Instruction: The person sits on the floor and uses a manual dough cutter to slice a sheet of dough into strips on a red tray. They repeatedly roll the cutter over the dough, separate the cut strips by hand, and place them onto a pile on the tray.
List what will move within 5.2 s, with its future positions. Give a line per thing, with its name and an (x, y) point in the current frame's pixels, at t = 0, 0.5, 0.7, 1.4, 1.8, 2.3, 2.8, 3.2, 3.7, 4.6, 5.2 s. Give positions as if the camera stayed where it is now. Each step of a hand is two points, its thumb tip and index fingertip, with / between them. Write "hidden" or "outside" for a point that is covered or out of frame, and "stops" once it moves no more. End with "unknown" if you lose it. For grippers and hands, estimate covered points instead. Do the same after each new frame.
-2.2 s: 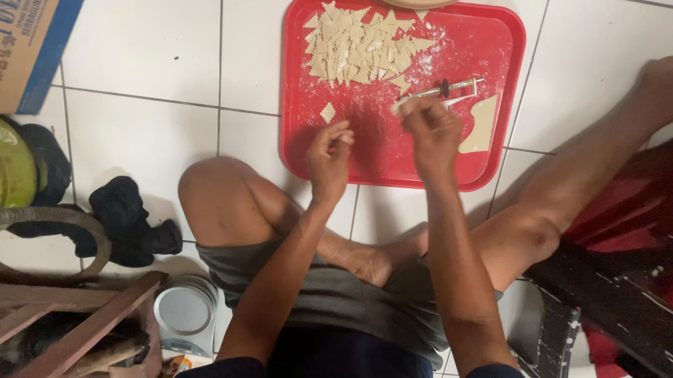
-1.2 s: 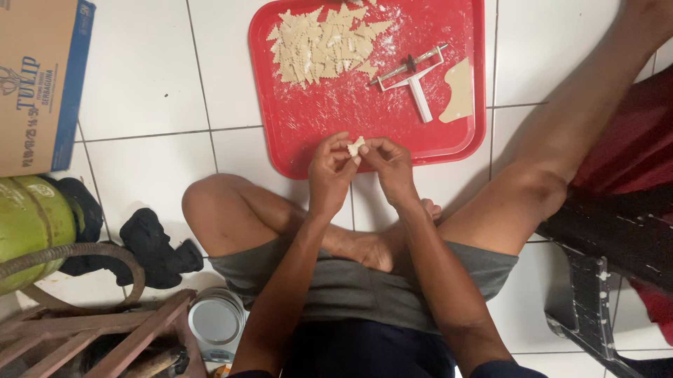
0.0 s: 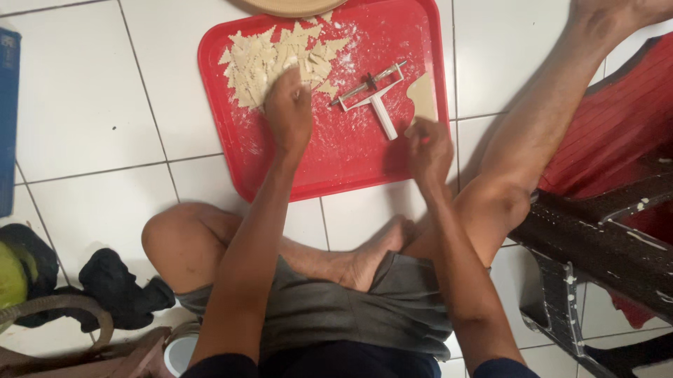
white-handled rolling dough cutter: (374, 98) (374, 98) (374, 98) (374, 98) (374, 98) (373, 98) (382, 137) (375, 157) (372, 159) (390, 151) (340, 174)
flat dough strip: (423, 99) (419, 114) (416, 126) (395, 157) (337, 163) (313, 134) (314, 138) (314, 154) (314, 154) (314, 150) (307, 147)
left hand: (304, 85)/(295, 65) (311, 193)/(310, 179) (318, 196)/(319, 182) (377, 171)/(380, 158) (325, 155)/(325, 144) (309, 148)/(306, 120) (308, 152)/(307, 119) (321, 185)/(308, 140) (312, 175)/(303, 136) (322, 161)/(299, 144) (293, 161)/(291, 143)
right hand: (421, 139)/(414, 128) (421, 111)/(413, 85) (420, 116)/(417, 97) (400, 151)/(407, 148) (348, 172)/(351, 166) (369, 132)/(382, 112) (378, 154)/(386, 148) (376, 179)/(380, 162) (372, 180)/(378, 163) (389, 169)/(395, 154) (346, 195)/(343, 175)

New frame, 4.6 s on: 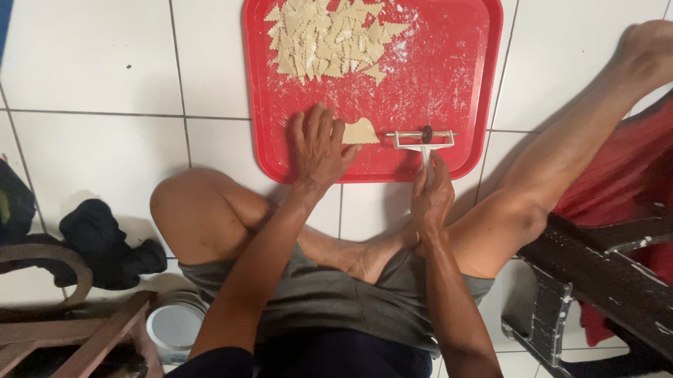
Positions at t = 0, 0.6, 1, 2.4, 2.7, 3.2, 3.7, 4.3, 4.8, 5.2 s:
white-handled rolling dough cutter: (426, 147) (374, 162) (362, 151) (353, 125) (348, 113) (345, 99) (386, 149) (437, 112) stops
flat dough strip: (353, 132) (347, 126) (347, 124) (338, 115) (335, 108) (338, 106) (342, 104) (338, 112) (324, 109) (316, 109)
left hand: (357, 145)/(341, 123) (327, 139)/(331, 120) (321, 144)/(338, 134) (312, 131)/(327, 118) (311, 122)/(325, 106) (346, 90)/(344, 99) (338, 125)/(331, 96) (328, 131)/(334, 112) (338, 149)/(335, 116) (339, 143)/(341, 116)
right hand: (425, 166)/(433, 152) (379, 184)/(380, 163) (364, 172)/(365, 154) (357, 142)/(355, 125) (350, 133)/(349, 114) (348, 120)/(340, 101) (387, 172)/(393, 154) (352, 119)/(363, 103) (344, 112)/(347, 107) (423, 138)/(426, 131)

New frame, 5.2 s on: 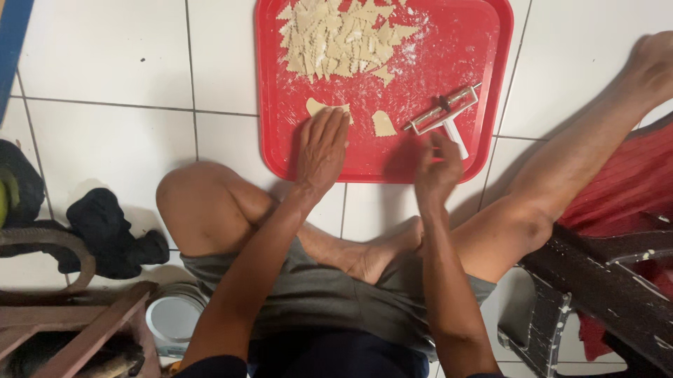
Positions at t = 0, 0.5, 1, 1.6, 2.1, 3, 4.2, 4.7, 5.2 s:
white-handled rolling dough cutter: (447, 119) (444, 140) (396, 160) (390, 144) (387, 131) (426, 146) (385, 136) (384, 123) (380, 102)
rounded dough offcut: (383, 124) (384, 131) (386, 127) (384, 123) (377, 119) (380, 121) (385, 113) stops
left hand: (345, 142)/(348, 116) (377, 142)/(380, 120) (372, 127)/(382, 123) (372, 121)/(381, 124) (368, 111)/(383, 114) (371, 134)/(372, 112) (370, 116)/(373, 119) (349, 95)/(370, 80) (315, 116)/(325, 99)
right hand: (429, 141)/(432, 134) (442, 153)/(449, 149) (398, 177)/(401, 161) (393, 160)/(392, 145) (389, 148)/(389, 132) (425, 165)/(433, 149) (385, 153)/(384, 135) (390, 137)/(387, 128) (383, 124)/(385, 104)

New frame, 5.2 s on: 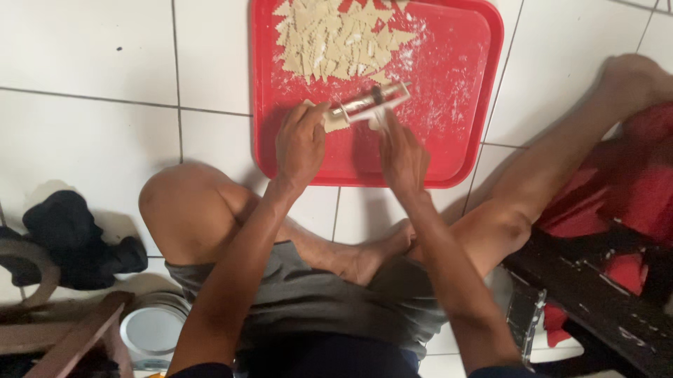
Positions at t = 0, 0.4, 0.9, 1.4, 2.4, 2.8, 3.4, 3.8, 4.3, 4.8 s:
white-handled rolling dough cutter: (380, 108) (438, 128) (438, 128) (438, 128) (438, 128) (438, 128) (438, 128) (437, 128) (434, 134) (434, 135)
flat dough strip: (331, 120) (326, 120) (326, 120) (326, 120) (326, 120) (326, 120) (326, 120) (330, 122) (349, 136) (354, 137)
rounded dough offcut: (375, 122) (375, 122) (370, 119) (369, 153) (358, 160) (345, 156) (395, 129) hidden hidden hidden
left hand: (317, 121)/(329, 104) (330, 161)/(339, 148) (346, 164)/(354, 154) (365, 142)/(365, 139) (353, 163)/(350, 152) (345, 161)/(343, 152) (344, 151)/(346, 140) (320, 137)/(315, 104) (327, 146)/(342, 119) (332, 141)/(360, 125)
right hand: (384, 132)/(387, 112) (430, 142)/(439, 133) (378, 115)/(382, 111) (374, 140)/(377, 143) (404, 145)/(394, 134) (410, 158)/(407, 160) (400, 128)/(400, 126) (426, 129)/(430, 117) (433, 150)/(441, 148) (436, 151)/(441, 147)

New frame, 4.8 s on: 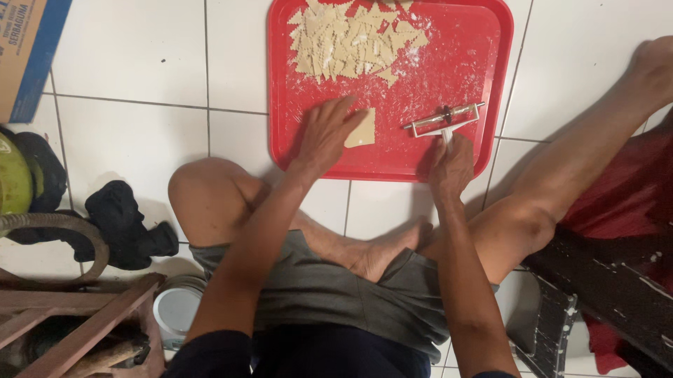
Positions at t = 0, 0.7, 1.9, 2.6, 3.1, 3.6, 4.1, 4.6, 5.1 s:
white-handled rolling dough cutter: (447, 129) (448, 129) (410, 169) (396, 155) (393, 146) (393, 133) (390, 121) (445, 122) (419, 153)
flat dough strip: (362, 129) (358, 128) (387, 135) (385, 129) (384, 126) (381, 135) (378, 133) (385, 128) (389, 129)
left hand: (339, 132)/(364, 115) (332, 138)/(347, 118) (375, 155)/(394, 119) (355, 141)/(374, 129) (364, 125)/(384, 118) (370, 121)/(384, 120) (343, 113)/(356, 89) (379, 141)/(374, 112) (374, 140)/(383, 120)
right hand: (444, 140)/(451, 138) (444, 139)/(453, 135) (412, 187)/(418, 172) (396, 173)/(399, 155) (394, 162)/(396, 143) (393, 150)/(395, 131) (391, 137)/(393, 120) (444, 145)/(452, 125) (420, 173)/(424, 155)

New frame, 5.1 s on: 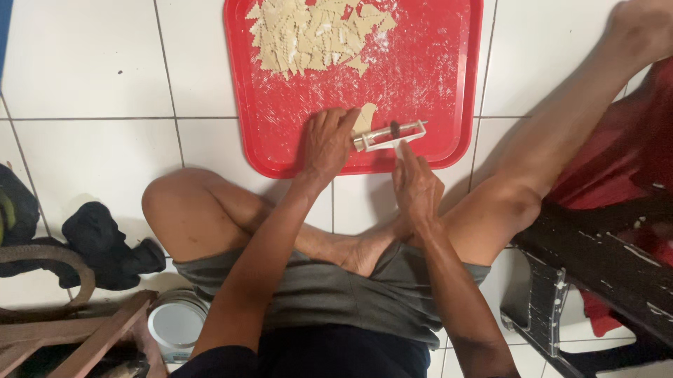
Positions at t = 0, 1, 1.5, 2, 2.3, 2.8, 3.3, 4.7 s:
white-handled rolling dough cutter: (396, 142) (439, 90) (439, 90) (437, 93) (446, 91) (406, 138) (400, 121) (445, 95)
left hand: (350, 133)/(357, 111) (360, 143)/(359, 118) (359, 143)/(360, 119) (367, 144)/(358, 115) (372, 121)/(379, 97) (374, 114)/(389, 110) (370, 110)/(390, 104) (344, 159)/(351, 144)
right hand: (400, 162)/(402, 143) (365, 121)/(370, 109) (366, 113)/(367, 101) (434, 115)/(441, 100) (446, 110)/(450, 107) (410, 159)/(410, 138) (405, 140)/(401, 122) (391, 110)/(397, 113)

